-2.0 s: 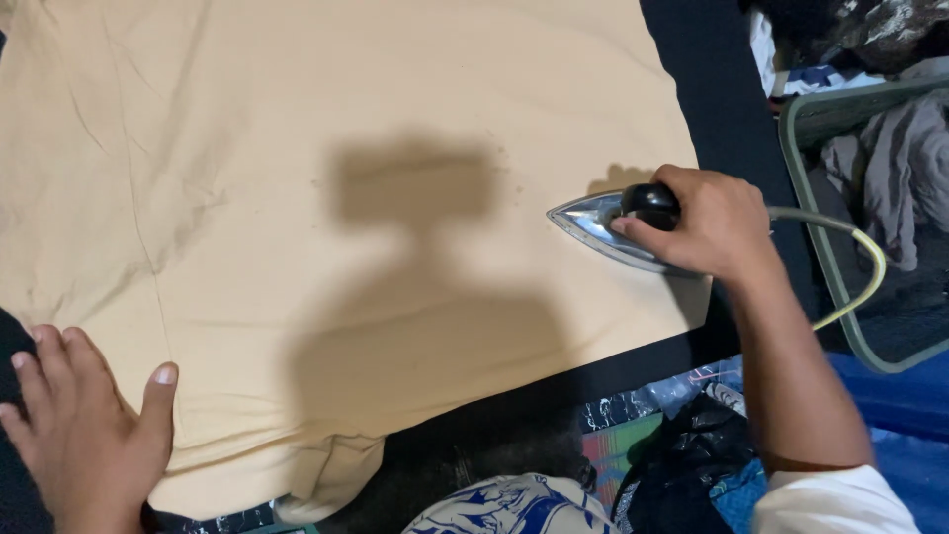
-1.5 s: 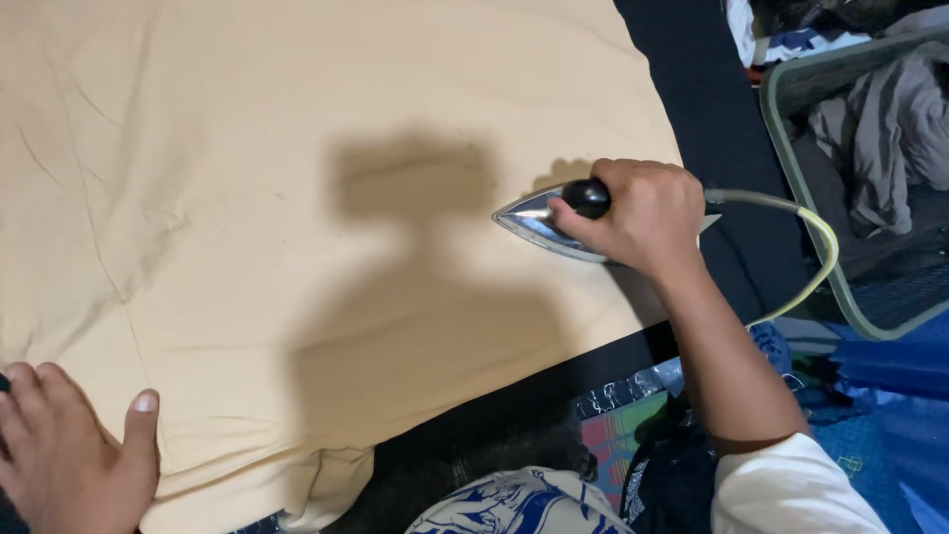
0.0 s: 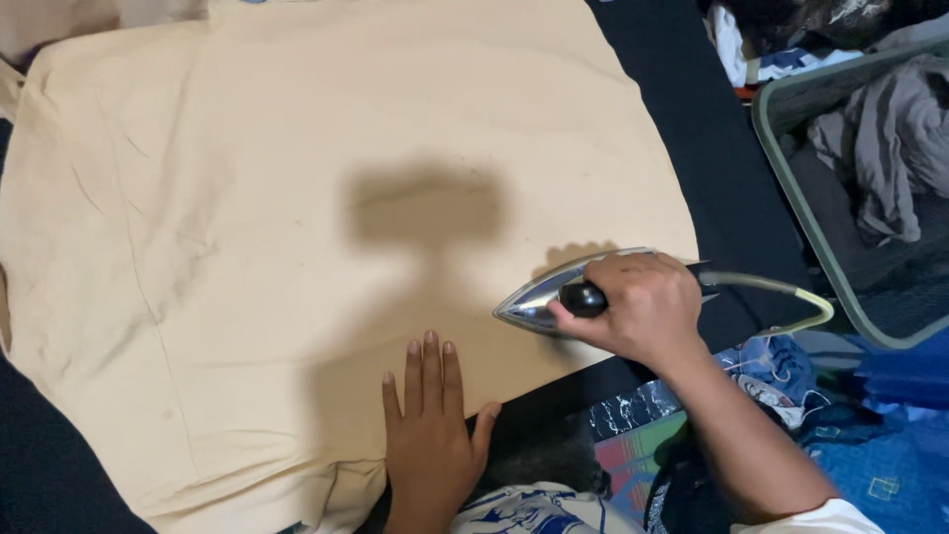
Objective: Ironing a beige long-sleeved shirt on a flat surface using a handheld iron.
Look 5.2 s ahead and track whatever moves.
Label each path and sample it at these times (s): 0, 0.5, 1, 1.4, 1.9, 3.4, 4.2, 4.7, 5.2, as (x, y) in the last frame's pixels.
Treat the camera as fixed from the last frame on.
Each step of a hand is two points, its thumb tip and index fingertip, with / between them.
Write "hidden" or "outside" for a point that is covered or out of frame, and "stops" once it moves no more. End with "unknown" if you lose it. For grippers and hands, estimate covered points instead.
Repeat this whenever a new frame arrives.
corded iron with black handle: (596, 297) (556, 292) (492, 313) (522, 235) (545, 213) (598, 226) (597, 199) (590, 216) (573, 285)
left hand: (497, 407)/(447, 350) (504, 456)/(463, 392) (504, 501)/(462, 426) (475, 416)/(461, 418) (477, 414)/(458, 412) (466, 426)/(450, 421) (475, 392)/(415, 332) stops
right hand: (557, 292)/(594, 295) (508, 288)/(556, 280) (440, 323)/(485, 304) (459, 221)/(519, 208) (486, 201)/(543, 186) (552, 228)/(599, 210) (550, 189)/(600, 174) (547, 214)/(590, 194) (531, 301)/(559, 270)

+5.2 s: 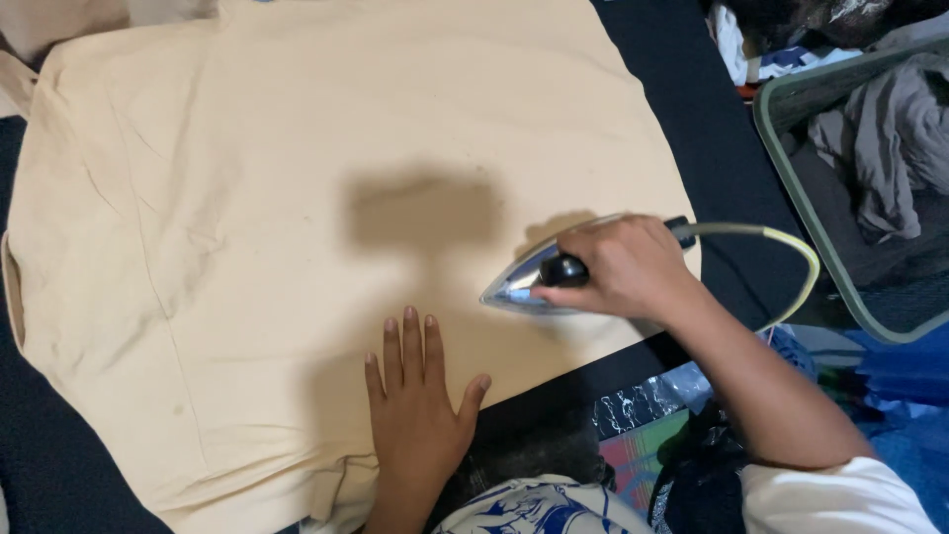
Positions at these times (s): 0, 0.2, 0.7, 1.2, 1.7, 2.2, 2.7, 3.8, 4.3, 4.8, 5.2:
corded iron with black handle: (578, 274) (603, 293) (660, 244) (669, 203) (615, 222) (539, 239) (518, 250) (545, 283) (592, 244) (604, 239) (646, 243)
left hand: (485, 380)/(427, 323) (483, 385)/(426, 328) (480, 383)/(421, 328) (467, 387)/(402, 330) (465, 387)/(399, 336) (454, 394)/(385, 340) (448, 398)/(387, 340) (435, 426)/(410, 380) unknown
right hand: (538, 290)/(565, 261) (573, 315)/(606, 298) (621, 222)/(669, 220) (632, 163)/(680, 173) (572, 222)/(618, 204) (485, 250)/(538, 229) (467, 268)/(519, 242) (494, 299)/(538, 267) (551, 243)/(588, 223) (565, 238)/(602, 218) (604, 234)/(656, 228)

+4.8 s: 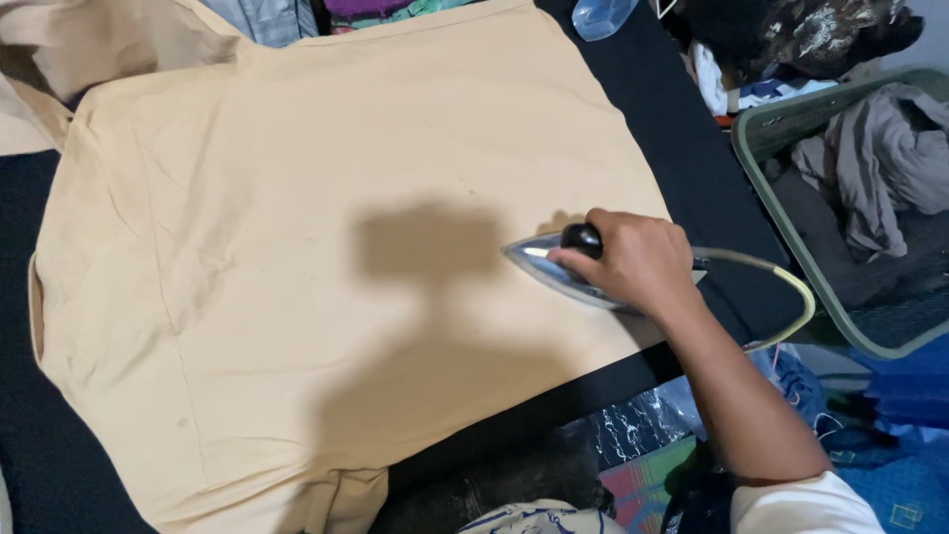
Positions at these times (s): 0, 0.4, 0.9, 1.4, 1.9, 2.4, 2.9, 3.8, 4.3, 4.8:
corded iron with black handle: (596, 264) (638, 267) (676, 314) (718, 248) (765, 217) (830, 177) (806, 186) (797, 182) (735, 209) (735, 209)
left hand: outside/(447, 528) (480, 412)/(454, 348) (504, 407)/(460, 343) (505, 404)/(464, 342) (501, 403)/(462, 343) (502, 413)/(465, 348) (502, 416)/(465, 349) (501, 412)/(458, 348) (262, 452)/(225, 434) (149, 496)/(121, 530)
right hand: (558, 262)/(593, 243) (595, 259)/(646, 255) (637, 307)/(676, 304) (685, 202)/(733, 222) (760, 161)/(786, 185) (891, 154)/(865, 178) (877, 190)/(841, 199) (830, 234)/(841, 226) (689, 314)/(712, 298) (656, 304)/(673, 333)

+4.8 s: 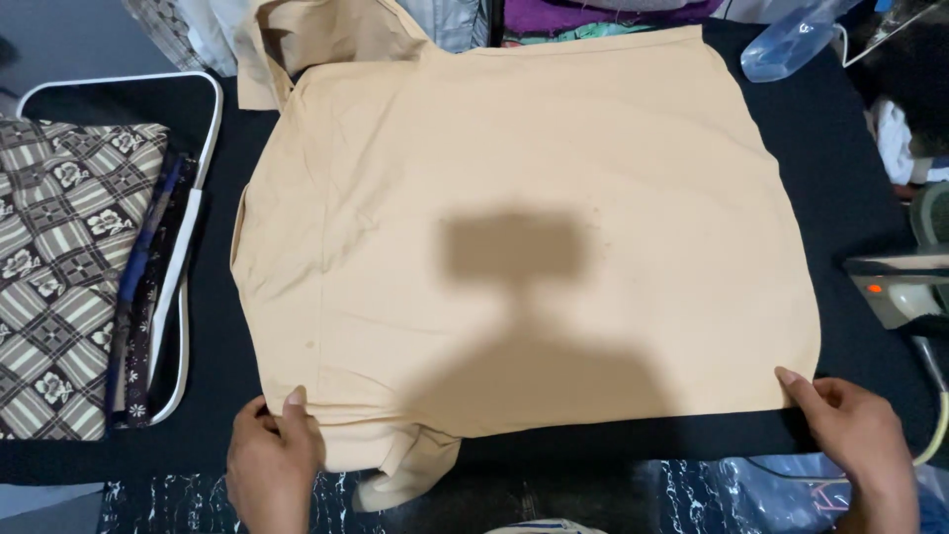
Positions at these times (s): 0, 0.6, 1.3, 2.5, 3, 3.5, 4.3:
beige long-sleeved shirt: (519, 240) (519, 240) (519, 240) (526, 268) (525, 265) (535, 282) (520, 248)
left hand: (292, 397)/(267, 417) (262, 397)/(274, 424) (231, 426)/(253, 433) (267, 468)/(288, 463) (305, 527)/(310, 494) (241, 506)/(242, 474) (268, 356)/(290, 356)
right hand: (790, 372)/(806, 411) (795, 364)/(804, 361) (817, 380)/(828, 374) (807, 444)/(826, 432) (847, 467)/(845, 443) (897, 436)/(890, 418) (833, 317)/(820, 319)

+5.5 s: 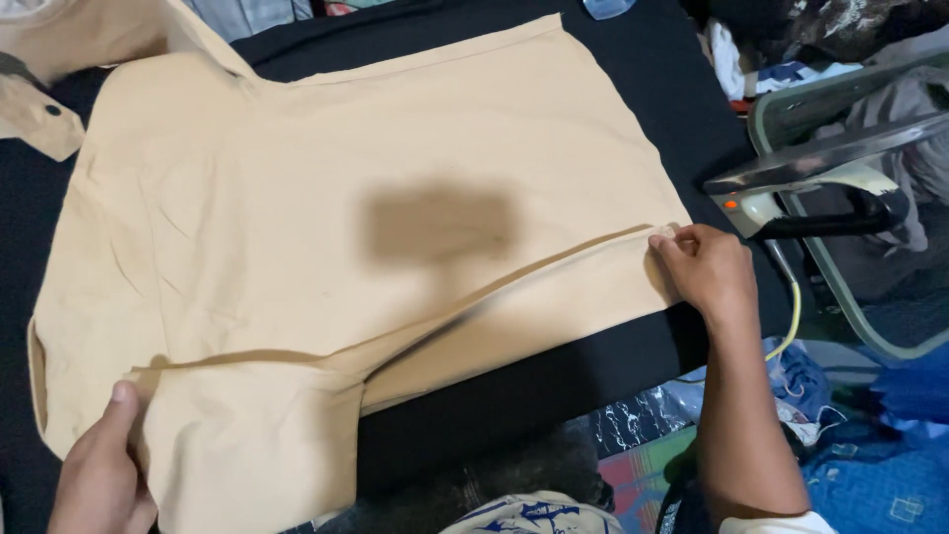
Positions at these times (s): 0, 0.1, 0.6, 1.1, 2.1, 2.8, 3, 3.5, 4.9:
beige long-sleeved shirt: (363, 245) (361, 242) (373, 232) (375, 233) (381, 238) (388, 239) (384, 240) (367, 251) (380, 255)
left hand: (126, 395)/(147, 403) (159, 415)/(160, 416) (165, 433)/(167, 419) (158, 436)/(167, 428) outside (68, 422)/(120, 396) (80, 408)/(131, 379) (62, 425)/(113, 382) (124, 531)/outside
right hand: (659, 243)/(680, 249) (662, 249)/(684, 250) (710, 278)/(716, 287) (707, 280)/(710, 285) (612, 309)/(621, 263) (580, 336)/(576, 321) (426, 483)/(402, 420) outside/(298, 531) (388, 201)/(376, 191)

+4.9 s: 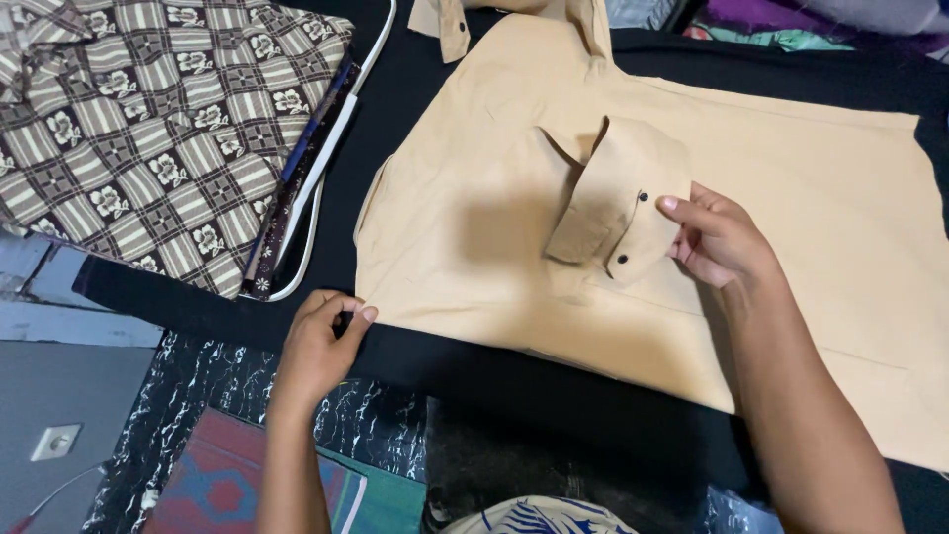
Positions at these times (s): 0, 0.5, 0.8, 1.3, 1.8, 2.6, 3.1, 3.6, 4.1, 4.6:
beige long-sleeved shirt: (652, 237) (655, 239) (656, 238) (635, 227) (639, 232) (631, 234) (633, 237) (632, 237) (654, 228) (654, 228)
left hand: (374, 315)/(363, 318) (370, 315)/(360, 318) (369, 317)/(361, 317) (354, 317)/(353, 326) (355, 315)/(349, 323) (331, 325)/(329, 329) (358, 322)/(347, 339) (353, 318)/(347, 339) (419, 320)/(401, 306) (576, 395)/(585, 331)
right hand: (676, 199)/(665, 186) (738, 137)/(727, 136) (739, 167)/(750, 157) (626, 392)/(617, 333) (637, 399)/(613, 352) (577, 414)/(548, 365) (576, 413)/(548, 364) (584, 408)/(571, 341) (636, 391)/(635, 324) (697, 382)/(702, 329)

